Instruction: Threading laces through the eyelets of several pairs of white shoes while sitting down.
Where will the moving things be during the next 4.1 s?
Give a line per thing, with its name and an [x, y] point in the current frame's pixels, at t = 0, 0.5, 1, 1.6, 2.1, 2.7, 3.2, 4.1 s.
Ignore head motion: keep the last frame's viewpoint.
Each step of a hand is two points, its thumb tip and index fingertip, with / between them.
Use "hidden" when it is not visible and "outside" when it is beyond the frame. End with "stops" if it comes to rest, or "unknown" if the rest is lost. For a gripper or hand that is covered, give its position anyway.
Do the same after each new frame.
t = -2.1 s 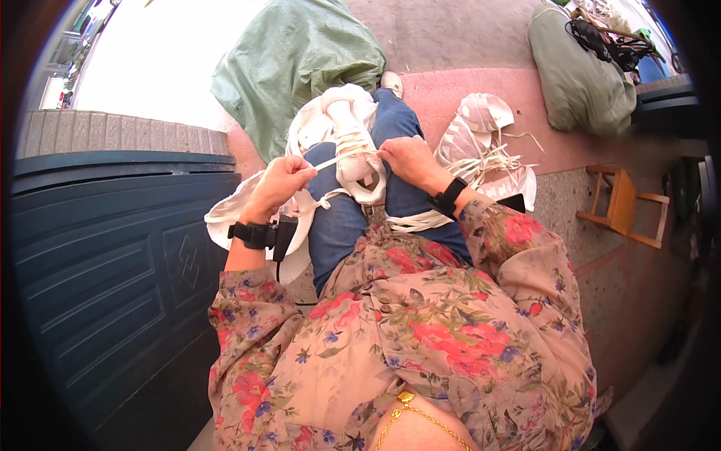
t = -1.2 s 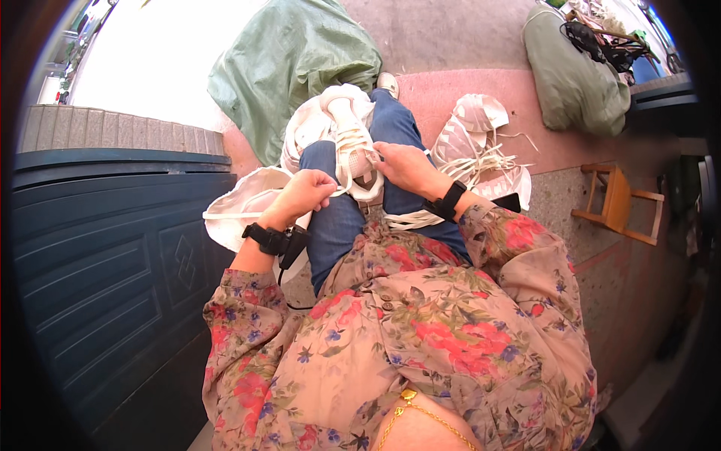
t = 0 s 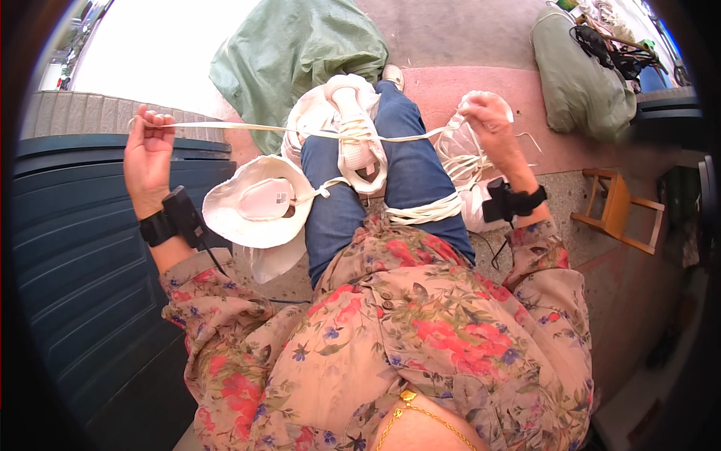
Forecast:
left hand: [149, 111]/[157, 101] [330, 156]/[336, 157] [331, 155]/[335, 159] [333, 151]/[332, 153] [337, 151]/[338, 154] [339, 146]/[337, 149] [351, 155]/[340, 153] [347, 155]/[344, 150]
right hand: [469, 118]/[465, 110] [387, 142]/[390, 145] [382, 144]/[385, 140] [388, 146]/[396, 137] [388, 147]/[393, 140] [385, 149]/[380, 141] [383, 146]/[380, 142] [357, 159]/[355, 157]

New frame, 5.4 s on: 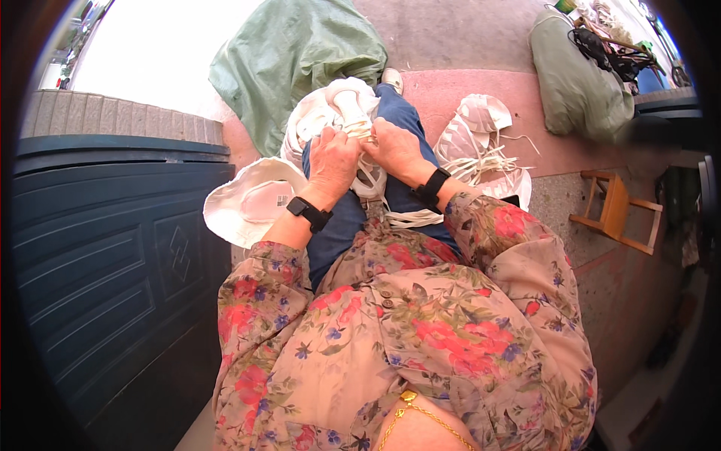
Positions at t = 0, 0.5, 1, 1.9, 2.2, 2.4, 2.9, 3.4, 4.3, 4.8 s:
left hand: [353, 153]/[353, 149] [353, 147]/[355, 145] [352, 149]/[354, 144] [358, 136]/[355, 133] [350, 149]/[347, 146] [350, 148]/[348, 146] [361, 139]/[358, 133] [365, 141]/[362, 142] [343, 134]/[340, 131] [351, 133]/[344, 134]
right hand: [370, 141]/[380, 134] [385, 147]/[382, 140] [377, 144]/[377, 145] [376, 147]/[375, 137] [377, 143]/[377, 136] [369, 129]/[363, 122] [368, 136]/[363, 127] [368, 133]/[364, 122] [364, 123]/[354, 115] [356, 131]/[349, 134]

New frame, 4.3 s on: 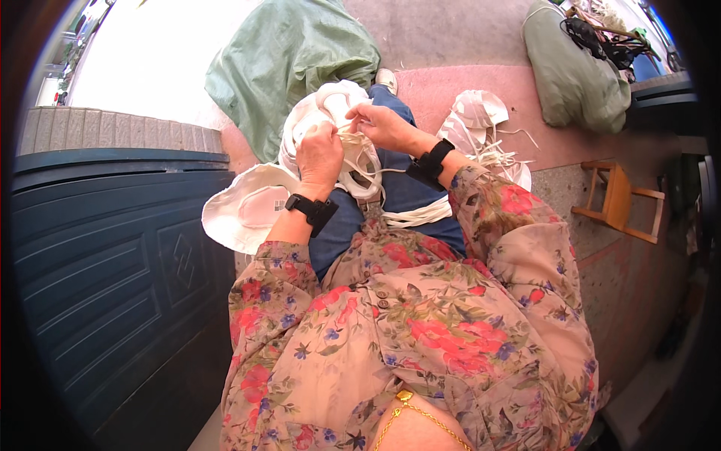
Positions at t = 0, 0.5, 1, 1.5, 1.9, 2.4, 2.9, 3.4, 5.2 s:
white shoelace: [351, 136] [352, 139] [351, 133] [355, 135] [336, 147] [352, 137] [341, 143] [340, 143] [364, 144]
left hand: [338, 136]/[334, 134] [345, 135]/[339, 136] [342, 139]/[336, 137] [340, 149]/[336, 146] [293, 180]/[292, 177] [334, 158]/[334, 149] [300, 162]/[301, 158] [298, 162]/[297, 158] [322, 131]/[332, 136]
right hand: [358, 124]/[348, 117] [350, 133]/[344, 136] [363, 125]/[356, 118] [370, 145]/[364, 136] [359, 145]/[355, 137] [371, 127]/[368, 118] [362, 175]/[360, 174] [358, 170]/[363, 155] [447, 158]/[451, 167]

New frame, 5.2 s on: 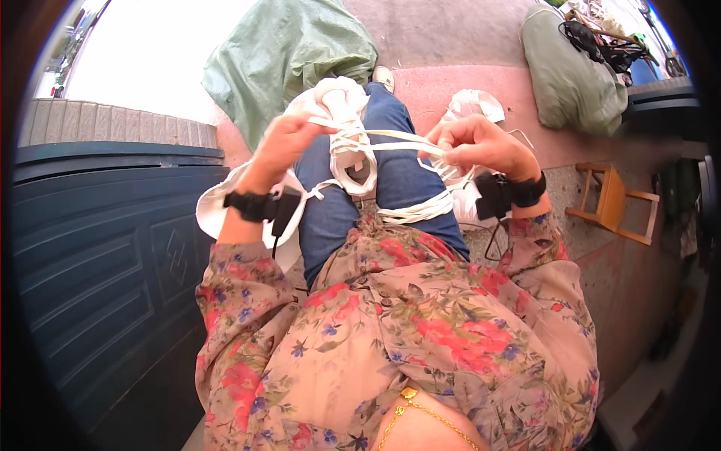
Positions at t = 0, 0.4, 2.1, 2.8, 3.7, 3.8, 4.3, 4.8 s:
white shoelace: [360, 139] [348, 145] [345, 144] [345, 143] [354, 133] [354, 134] [353, 131] [349, 127]
left hand: [318, 126]/[328, 132] [152, 162]/[157, 159] [295, 147]/[298, 145] [316, 171]/[319, 172] [330, 157]/[331, 162] [331, 159]/[332, 162] stops
right hand: [445, 154]/[449, 162] [438, 145]/[438, 138] [383, 166]/[381, 164] [382, 146]/[386, 149] [379, 148]/[381, 147] [378, 146]/[380, 144] [377, 146]/[377, 140] [372, 150]/[373, 149]

